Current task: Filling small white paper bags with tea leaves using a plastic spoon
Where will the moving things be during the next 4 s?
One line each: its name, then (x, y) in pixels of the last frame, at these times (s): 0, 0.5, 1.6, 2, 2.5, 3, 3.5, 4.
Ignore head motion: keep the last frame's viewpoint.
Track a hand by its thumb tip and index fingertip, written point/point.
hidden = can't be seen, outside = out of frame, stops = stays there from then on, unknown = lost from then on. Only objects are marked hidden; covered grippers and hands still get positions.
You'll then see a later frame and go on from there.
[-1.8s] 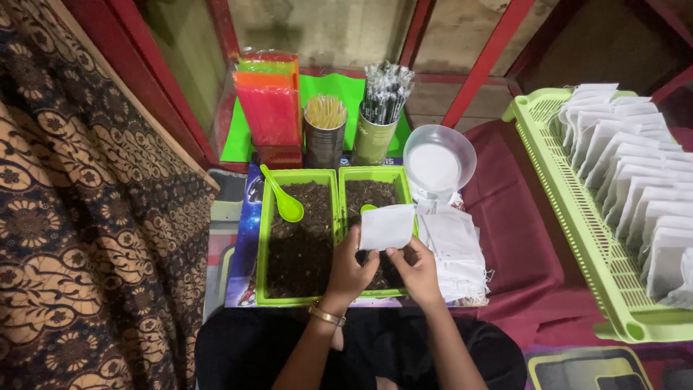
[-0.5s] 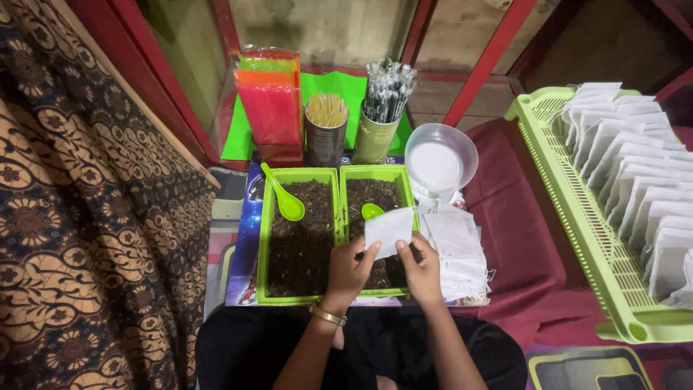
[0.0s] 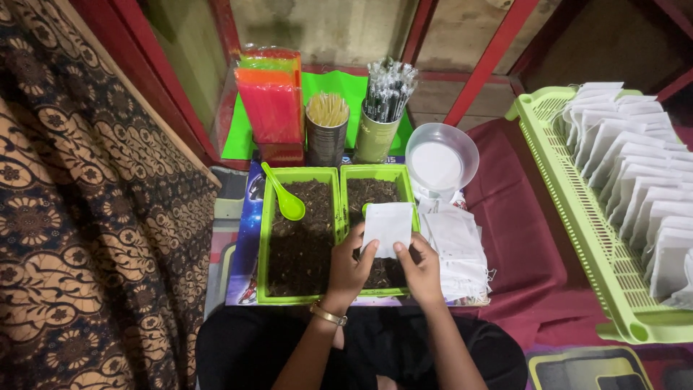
small white paper tea bag: (388, 229) (391, 227) (391, 228) (389, 226) (396, 217) (390, 227) (387, 237) (386, 231)
left hand: (374, 238)/(374, 220) (390, 251)/(382, 238) (375, 236)/(372, 257) (373, 235)/(367, 257) (388, 248)/(381, 232) (377, 247)/(376, 227) (381, 248)/(376, 227) (376, 242)/(369, 228)
right hand: (395, 243)/(394, 253) (397, 244)/(393, 241) (397, 244)/(397, 248) (394, 247)/(393, 246) (400, 244)/(402, 239) (391, 257)/(388, 246) (395, 245)/(396, 249) (392, 253)/(394, 254)

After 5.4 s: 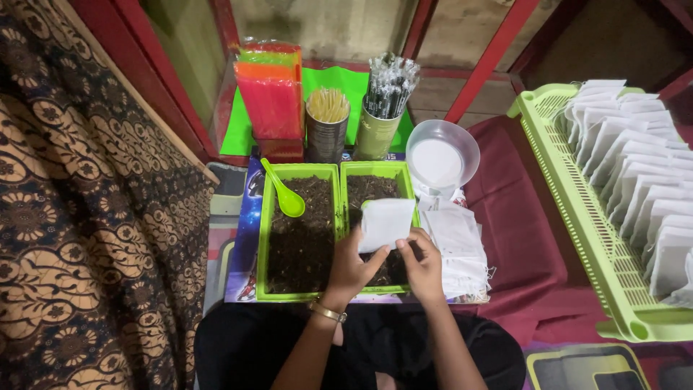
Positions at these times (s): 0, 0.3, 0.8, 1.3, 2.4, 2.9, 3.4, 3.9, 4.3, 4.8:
small white paper tea bag: (387, 224) (387, 233) (389, 234) (390, 236) (383, 243) (381, 246) (379, 250) (372, 242) (356, 234) (343, 234)
green plastic spoon: (365, 204) (365, 204) (365, 204) (365, 204) (365, 204) (365, 204) (365, 204) (365, 204) (384, 218) (387, 210)
left hand: (390, 244)/(378, 240) (384, 244)/(381, 227) (381, 242)/(384, 233) (377, 248)/(377, 224) (376, 251)/(383, 232) (375, 249)/(380, 230) (383, 262)/(390, 227) (377, 242)/(374, 224) (365, 230)/(361, 217) (355, 233)/(350, 216)
right hand: (397, 240)/(395, 241) (395, 243)/(404, 225) (402, 238)/(404, 226) (400, 252)/(402, 244) (404, 262)/(400, 250) (404, 269)/(399, 246) (399, 274)/(388, 254) (408, 241)/(415, 225) (417, 240)/(417, 229) (400, 239)/(391, 229)

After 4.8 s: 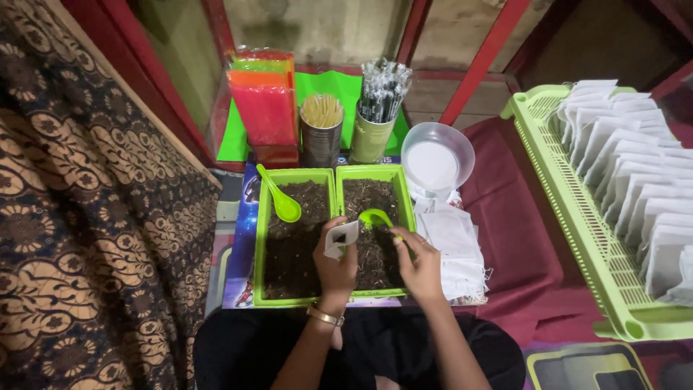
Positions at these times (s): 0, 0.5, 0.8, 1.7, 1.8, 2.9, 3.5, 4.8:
small white paper tea bag: (341, 237) (342, 235) (342, 234) (355, 233) (359, 234) (366, 242) (363, 233) (388, 235)
green plastic spoon: (377, 218) (377, 224) (375, 229) (392, 224) (397, 225) (395, 244) (400, 225) (364, 212)
left hand: (353, 237)/(348, 220) (354, 237)/(350, 218) (354, 237)/(351, 218) (363, 235)/(359, 217) (365, 238)/(360, 217) (367, 248)/(368, 223) (369, 241)/(374, 225) (371, 248)/(374, 228)
right hand: (398, 242)/(389, 232) (388, 249)/(386, 238) (387, 253)/(384, 244) (426, 238)/(421, 229) (436, 243)/(430, 234) (434, 262)/(431, 247) (439, 244)/(440, 231) (401, 243)/(394, 240)

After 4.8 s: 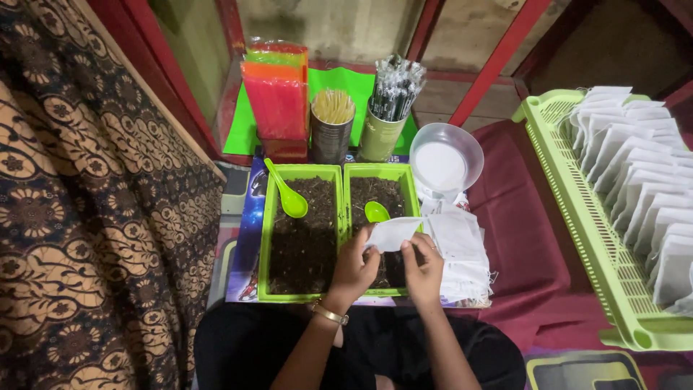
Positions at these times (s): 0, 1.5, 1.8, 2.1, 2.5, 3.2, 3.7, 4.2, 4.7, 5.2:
small white paper tea bag: (392, 234) (384, 230) (382, 230) (374, 228) (379, 230) (395, 232) (393, 224) (393, 243) stops
left hand: (374, 247)/(378, 226) (383, 239)/(377, 253) (379, 234)/(370, 255) (376, 232)/(368, 257) (391, 236)/(369, 252) (388, 248)/(380, 240) (386, 245)/(378, 252) (380, 246)/(382, 234) (380, 232)/(375, 255) (390, 245)/(374, 261)
right hand: (405, 242)/(398, 239) (398, 244)/(396, 242) (401, 245)/(399, 240) (385, 257)/(395, 231) (393, 251)/(394, 238) (400, 250)/(409, 230) (391, 250)/(396, 231) (395, 247)/(393, 246) stops

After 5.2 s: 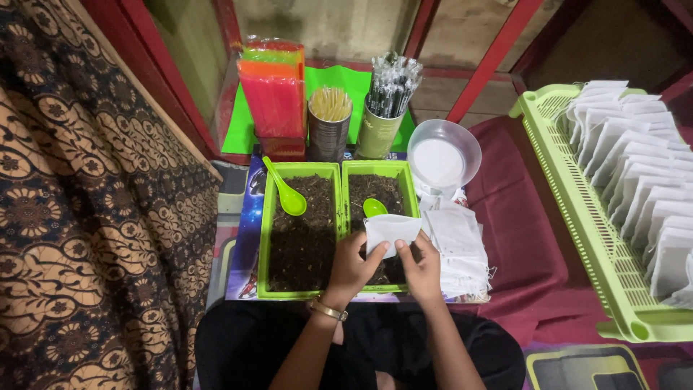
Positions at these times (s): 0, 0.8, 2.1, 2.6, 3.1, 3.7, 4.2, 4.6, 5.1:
left hand: (388, 241)/(373, 258) (386, 237)/(371, 256) (388, 244)/(376, 253) (389, 247)/(385, 252) (394, 250)/(390, 243) (391, 242)/(381, 249) (383, 245)/(384, 241) (385, 238)/(377, 251) (386, 250)/(385, 227)

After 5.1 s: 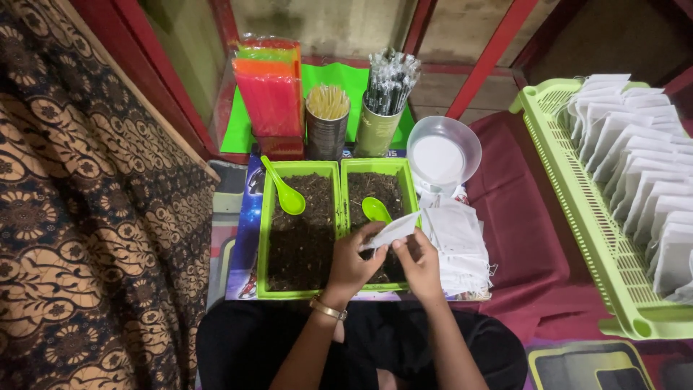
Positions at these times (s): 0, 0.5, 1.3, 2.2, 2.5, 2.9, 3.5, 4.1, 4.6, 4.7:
left hand: (385, 248)/(384, 225) (382, 239)/(378, 251) (374, 237)/(378, 232) (390, 237)/(374, 259) (389, 238)/(376, 257) (387, 241)/(380, 250) (387, 244)/(387, 231) (382, 243)/(382, 233) (377, 231)/(372, 212) (378, 233)/(379, 225)
right hand: (395, 242)/(394, 238) (398, 240)/(392, 232) (398, 242)/(395, 234) (390, 243)/(386, 240) (394, 241)/(391, 244) (397, 241)/(396, 247) (397, 241)/(394, 244) (396, 241)/(396, 241) (400, 240)/(405, 220) (398, 241)/(405, 219)

